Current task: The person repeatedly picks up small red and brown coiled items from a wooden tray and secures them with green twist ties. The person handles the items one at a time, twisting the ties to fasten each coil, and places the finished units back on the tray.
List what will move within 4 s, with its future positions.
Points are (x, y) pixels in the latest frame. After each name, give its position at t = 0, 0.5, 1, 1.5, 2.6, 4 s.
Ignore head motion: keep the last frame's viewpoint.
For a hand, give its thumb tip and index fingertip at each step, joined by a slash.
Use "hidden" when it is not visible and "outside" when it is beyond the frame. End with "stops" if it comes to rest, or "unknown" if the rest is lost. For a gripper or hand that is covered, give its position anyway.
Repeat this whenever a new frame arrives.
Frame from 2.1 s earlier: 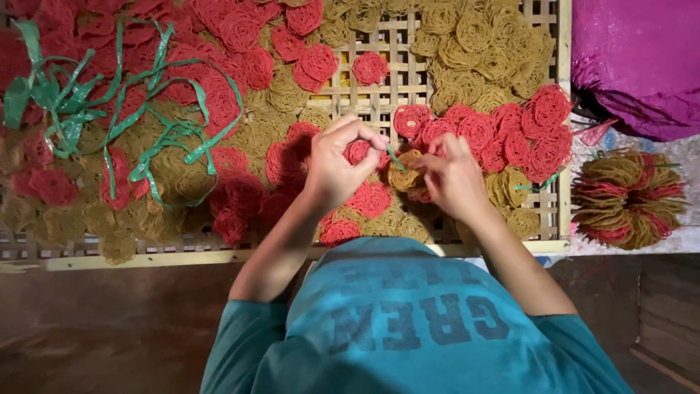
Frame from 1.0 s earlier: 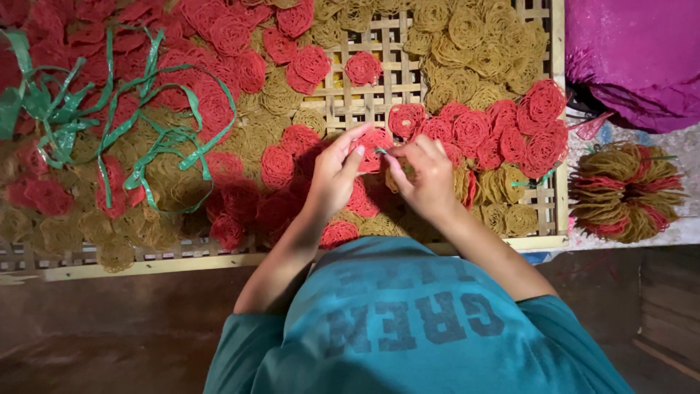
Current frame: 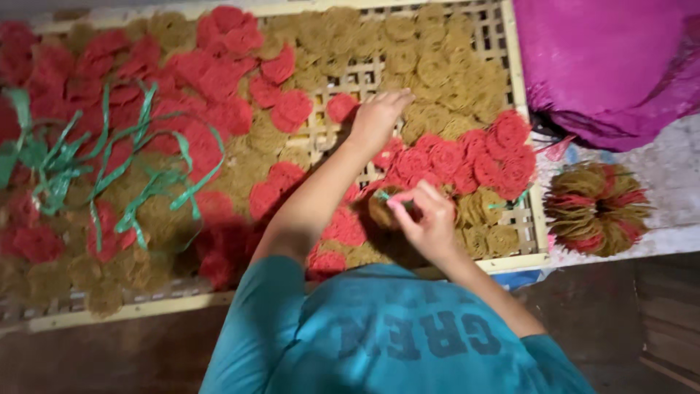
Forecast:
green tie strung with red and brown coils: (443, 212) (434, 221) stops
red coiled cracker: (334, 192) (329, 208) hidden hidden hidden (337, 189)
brown coiled cracker: hidden (357, 126) (340, 168) (353, 183) (371, 208) (369, 212)
left hand: (392, 112)/(408, 97) (350, 130)/(345, 116) (321, 176)/(323, 160) (348, 196)/(347, 177) (357, 186)/(353, 184) (328, 184)/(329, 168)
right hand: (393, 203)/(396, 200) (389, 212)/(394, 210) (361, 187)/(368, 186) (361, 190)/(369, 190) (390, 202)/(378, 194) (375, 200)/(368, 189)

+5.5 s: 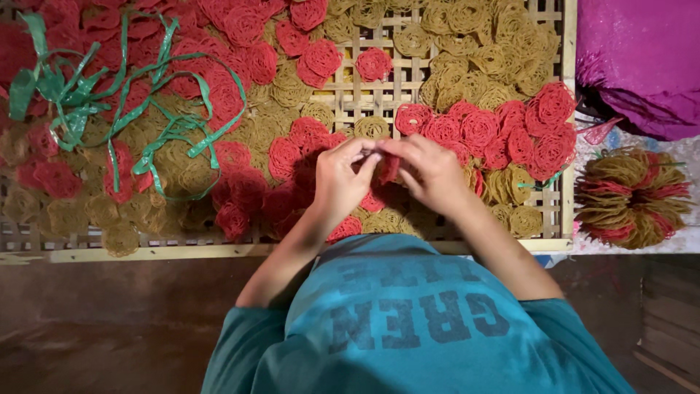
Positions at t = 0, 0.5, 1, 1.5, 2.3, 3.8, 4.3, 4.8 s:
red coiled cracker: (387, 166) (397, 174) (408, 169) hidden hidden hidden hidden hidden
red coiled cracker: (307, 135) (307, 135) (311, 137) (354, 139) (376, 148) (397, 165) (396, 175) (403, 171)
left hand: (377, 154)/(377, 145) (387, 134)/(389, 128) (318, 135)/(309, 104) (343, 135)/(355, 117) (370, 151)/(378, 128) (382, 152)/(384, 147) (388, 146)/(384, 137) (356, 180)/(351, 160)
right hand: (401, 168)/(391, 146) (404, 152)/(399, 147) (428, 146)/(423, 147) (381, 159)/(385, 155) (387, 154)/(390, 151) (412, 161)/(401, 144) (404, 157)/(396, 151) (412, 154)/(404, 148)

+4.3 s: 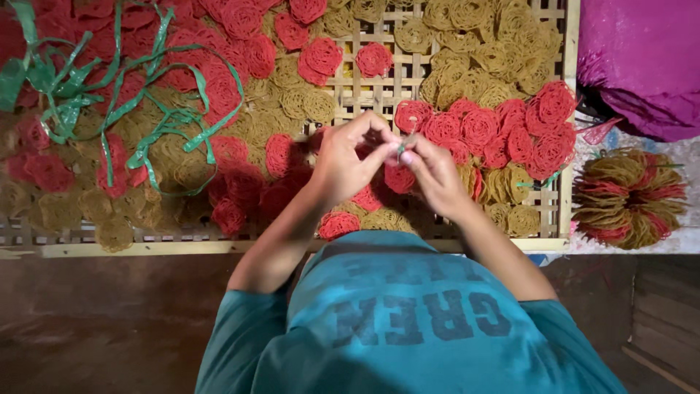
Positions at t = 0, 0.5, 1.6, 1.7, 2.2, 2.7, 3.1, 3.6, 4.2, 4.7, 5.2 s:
green tie strung with red and brown coils: (462, 181) (461, 183) (459, 186) (459, 186) (470, 179) (460, 177) (463, 172) (484, 183) (467, 175) (467, 176) (464, 171)
red coiled cracker: hidden (352, 177) (379, 155) (380, 160) (399, 175) (406, 163) (409, 160) (432, 170) hidden hidden hidden
left hand: (391, 145)/(387, 136) (357, 178)/(352, 159) (370, 161)/(381, 137) (374, 157)/(383, 145) (384, 161)/(385, 152) (392, 161)/(406, 167) (412, 139)/(423, 155) (412, 139)/(424, 165) (370, 171)/(378, 162) (359, 169)/(360, 165) (362, 177)/(365, 174)
right hand: (407, 157)/(398, 151) (414, 154)/(407, 147) (383, 162)/(387, 152) (384, 162)/(394, 142) (404, 174)/(396, 159) (493, 159)/(494, 142) (535, 180)/(540, 178) (580, 188)/(575, 187) (379, 178)/(380, 153) (377, 169)/(379, 166) (372, 180)/(370, 174)

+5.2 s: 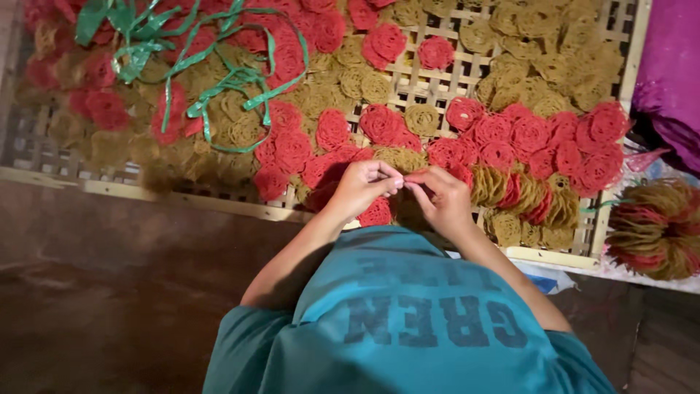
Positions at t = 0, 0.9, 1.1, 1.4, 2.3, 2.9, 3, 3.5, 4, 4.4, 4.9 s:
green tie strung with red and brown coils: (503, 190) (513, 189) (515, 191) (514, 198) (512, 199) (513, 200) (512, 201) (519, 202) (518, 204) (515, 202) (514, 200)
brown coiled cracker: (353, 82) (353, 77) (365, 74) (396, 142) (417, 158) (420, 170) (418, 175) (460, 188) (462, 188) hidden hidden
brown coiled cracker: (422, 119) (422, 119) (422, 119) (422, 119) (422, 119) (422, 119) (422, 119) (422, 119) (420, 133) (423, 149) (436, 168)
left hand: (396, 180)/(399, 178) (351, 92)/(366, 69) (354, 80)/(359, 66) (378, 143)/(397, 135) (400, 170)/(412, 166) (406, 163)/(409, 158) (408, 161)/(406, 154) (444, 161)/(439, 150) (416, 133)/(412, 118) (412, 148)/(421, 131) (428, 160)/(434, 154)
right hand: (410, 184)/(409, 178) (423, 175)/(425, 172) (428, 172)/(430, 169) (424, 169)/(428, 166) (418, 173)/(423, 170) (417, 175)/(427, 160) (423, 181)/(425, 162) (462, 177)/(459, 159) (468, 162)/(467, 154) (448, 158)/(451, 154) (446, 168)/(453, 150)

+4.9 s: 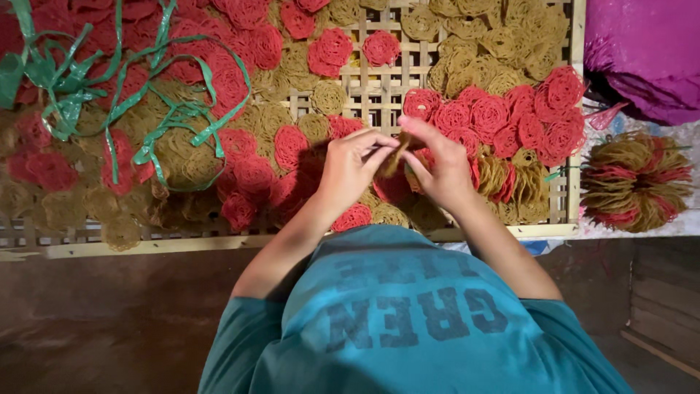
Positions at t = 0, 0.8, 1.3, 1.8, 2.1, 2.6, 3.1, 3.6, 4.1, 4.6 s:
brown coiled cracker: (395, 156) (416, 172) hidden hidden hidden hidden hidden hidden hidden hidden
brown coiled cracker: hidden (365, 170) (361, 155) (373, 157) (377, 159) (392, 173) (407, 179) (410, 182) hidden hidden
brown coiled cracker: hidden hidden hidden hidden hidden hidden hidden (367, 160) (385, 154) (399, 159)
left hand: (386, 150)/(390, 142) (370, 163)/(366, 135) (348, 146)/(357, 133) (362, 150)/(372, 131) (371, 157)/(381, 136) (382, 160)/(385, 153) (401, 155)/(400, 147) (363, 161)/(357, 147) (369, 154)/(377, 141) (385, 159)/(387, 151)
right hand: (405, 154)/(408, 136) (424, 149)/(426, 150) (398, 165)/(396, 161) (398, 163)/(407, 156) (397, 166)/(404, 158) (407, 165)/(408, 154) (411, 163)/(409, 155) (415, 164)/(411, 159) (402, 168)/(399, 159) (411, 168)/(405, 153)

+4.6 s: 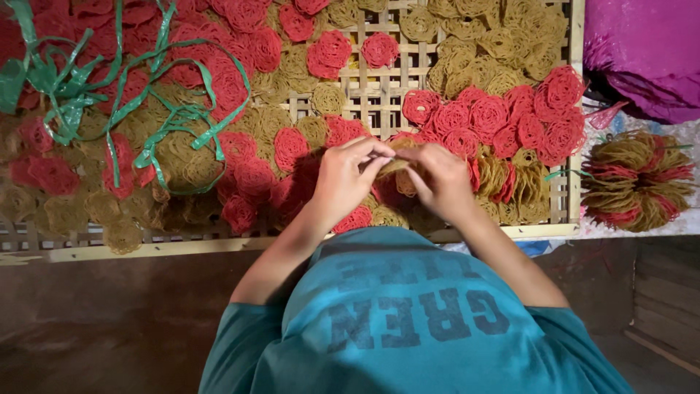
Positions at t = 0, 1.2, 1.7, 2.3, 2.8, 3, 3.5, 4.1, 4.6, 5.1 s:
brown coiled cracker: (398, 160) (403, 178) hidden hidden hidden hidden hidden hidden hidden hidden
brown coiled cracker: hidden (377, 150) (387, 156) (407, 170) (407, 169) (408, 170) hidden hidden hidden hidden
brown coiled cracker: hidden hidden hidden hidden hidden (266, 106) (366, 135) (388, 147) (396, 165) (407, 176)
left hand: (384, 160)/(386, 152) (358, 147)/(368, 135) (375, 161)/(384, 142) (378, 156)/(378, 151) (304, 106)/(310, 94) (276, 115)/(279, 98) (353, 137)/(358, 117) (377, 155)/(383, 134) (382, 158)/(381, 151) (397, 157)/(398, 144)
right hand: (410, 169)/(404, 153) (402, 164)/(402, 156) (394, 164)/(399, 160) (426, 166)/(414, 156) (426, 153)/(429, 153) (428, 152)/(433, 152) (398, 157)/(403, 159) (397, 155)/(403, 156) (402, 169)/(400, 147) (411, 160)/(407, 160)

